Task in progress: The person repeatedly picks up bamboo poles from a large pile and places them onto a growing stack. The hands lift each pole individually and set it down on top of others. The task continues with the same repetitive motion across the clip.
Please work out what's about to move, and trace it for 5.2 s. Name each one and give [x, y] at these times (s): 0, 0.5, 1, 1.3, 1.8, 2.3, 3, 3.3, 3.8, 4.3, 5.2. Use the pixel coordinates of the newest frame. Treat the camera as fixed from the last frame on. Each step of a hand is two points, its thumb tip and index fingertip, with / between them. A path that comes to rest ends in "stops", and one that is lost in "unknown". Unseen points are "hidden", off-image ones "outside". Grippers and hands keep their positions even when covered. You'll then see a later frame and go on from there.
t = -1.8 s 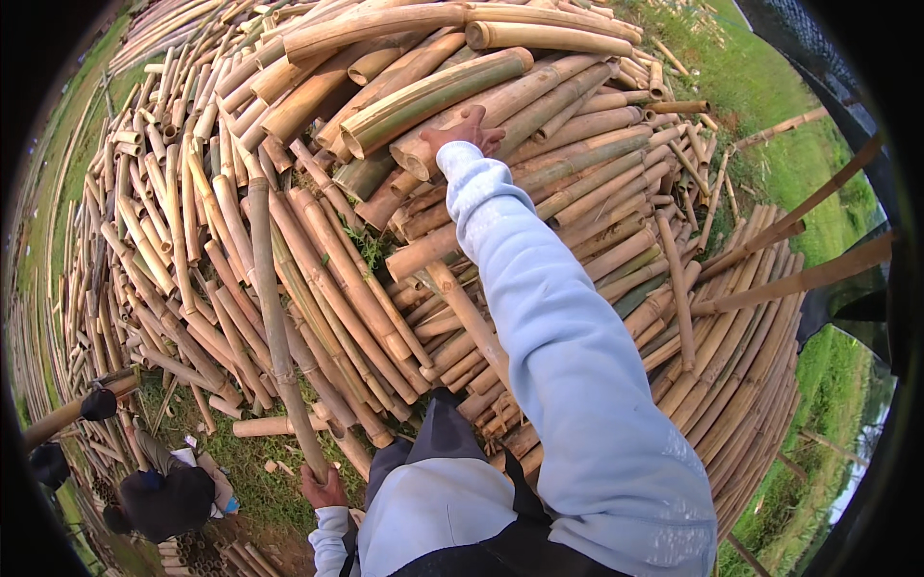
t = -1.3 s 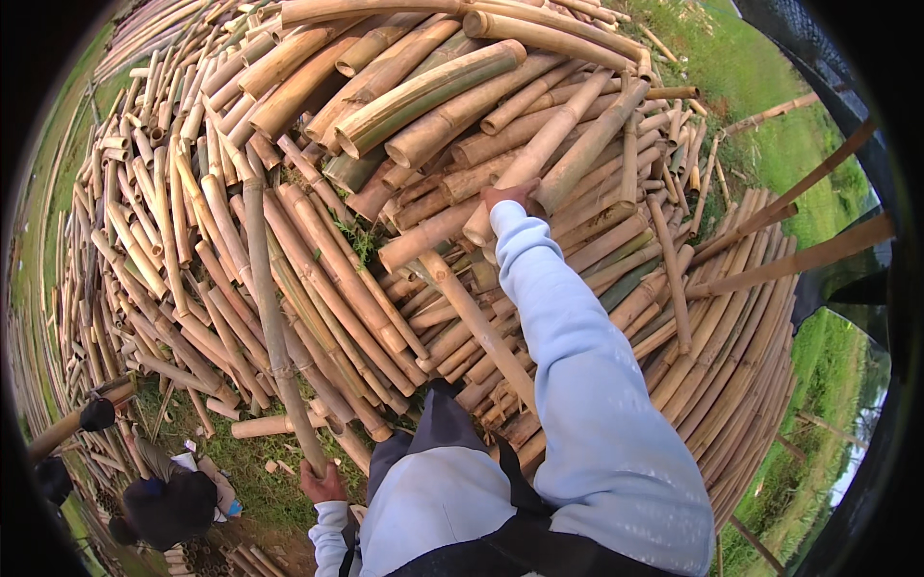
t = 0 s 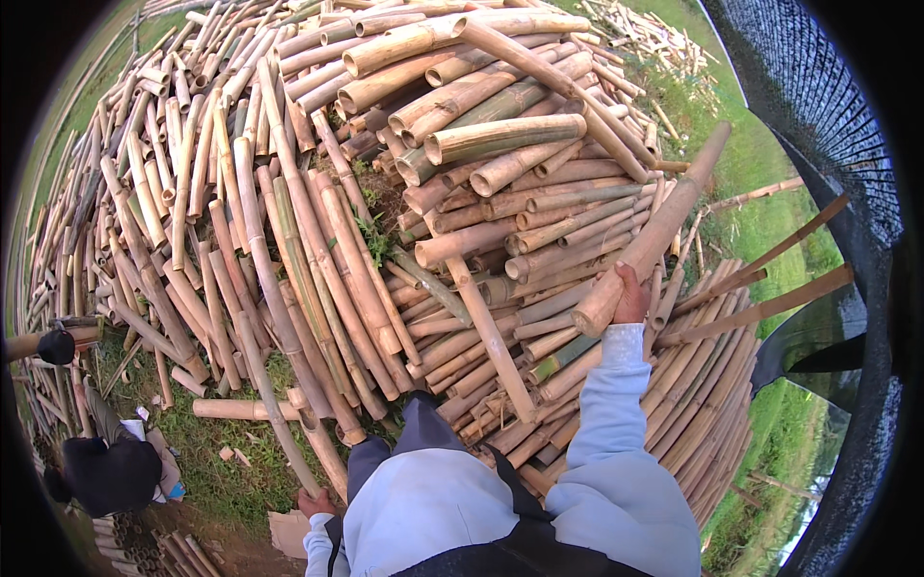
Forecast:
thin grey-green bamboo stick: [266, 387] [268, 418] [271, 471] [275, 506] [273, 484] [272, 442] [276, 416] [273, 406] [283, 397] stops
long pinkish-tan bamboo pole: [657, 231] [517, 197] [320, 267] [309, 284] stops
short green-and-cream bamboo pole: [505, 134] [505, 134] [505, 134] [505, 134] [505, 134] [497, 133] [676, 96] hidden hidden hidden hidden
thick brown bamboo pole: [531, 63] [531, 63] [531, 63] [531, 63] [531, 63] [531, 63] [549, 118] [545, 136] [568, 179] [638, 262] [707, 216]
pale yellow mottled bamboo pole: [527, 157] [527, 157] [527, 157] [527, 157] [527, 157] [527, 157] [527, 157] [527, 157] [527, 157] [527, 157] [563, 157]
left hand: [324, 489]/[315, 488] [318, 501]/[313, 503] [337, 539]/[331, 541] [346, 563]/[340, 566] [340, 539]/[333, 538] [338, 517]/[331, 518] [331, 502]/[323, 502] [331, 496]/[324, 500] [329, 491]/[320, 490] [317, 484]/[309, 483] [329, 491]/[320, 493]
right hand: [619, 265]/[619, 264] [465, 342]/[478, 311] [339, 362]/[344, 340] [320, 368]/[340, 340] [422, 241]/[429, 231] [463, 124]/[487, 152] [590, 99]/[590, 122] [533, 103]/[515, 126] [552, 156]/[549, 165] [626, 272]/[631, 273] [526, 173]/[523, 181]

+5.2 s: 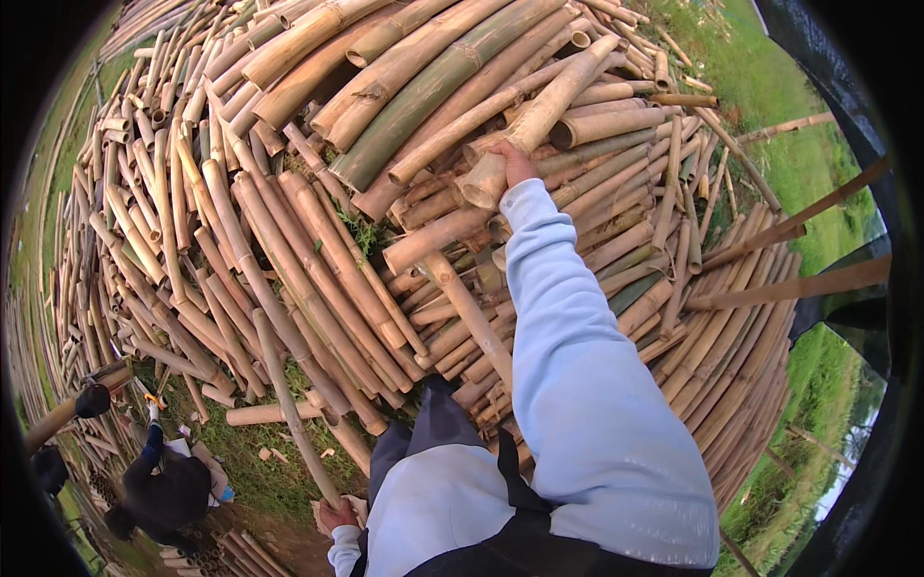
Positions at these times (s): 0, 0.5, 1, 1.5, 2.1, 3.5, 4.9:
thin grey-green bamboo stick: [290, 411] [289, 411] [292, 411] [303, 479] [296, 482] [247, 378] [251, 422]
pale yellow mottled bamboo pole: [541, 113] [585, 104] [323, 169] [276, 294] [264, 328] stops
slender tan bamboo pole: hidden hidden hidden hidden [250, 343] [194, 391] [194, 555]
left hand: [344, 498]/[336, 500] [339, 495]/[331, 494] [346, 497]/[337, 498] [365, 541]/[357, 544] [360, 538]/[355, 539] [322, 471]/[311, 469] [269, 427]/[273, 422]
right hand: [493, 145]/[495, 151] [563, 267]/[587, 247] [394, 279]/[403, 234] [331, 375]/[344, 342] [355, 372]/[366, 351] [392, 379]/[389, 358] [354, 469]/[362, 462]

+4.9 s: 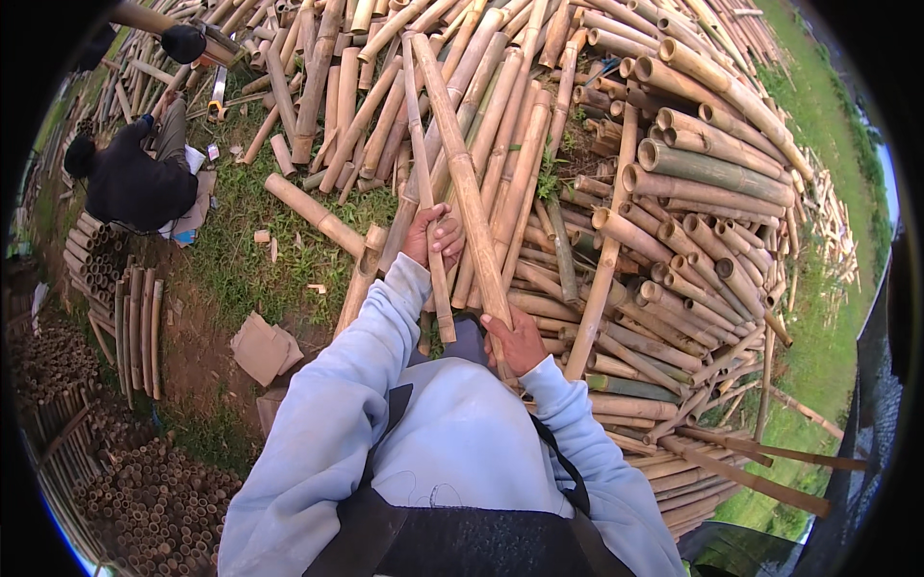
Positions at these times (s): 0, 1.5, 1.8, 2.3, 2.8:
thin grey-green bamboo stick: [424, 188] [287, 232] [284, 277] [342, 259] [379, 225]
slender tan bamboo pole: [465, 188] [448, 173] [379, 187] stops
left hand: [436, 208]/[448, 209] [309, 310]/[305, 307] [304, 340]/[301, 339] [333, 339]/[330, 335] [362, 300]/[357, 295]
right hand: [484, 315]/[483, 317] [456, 259]/[466, 254] [476, 254]/[502, 252] [506, 338]/[512, 334] [564, 325]/[568, 320]

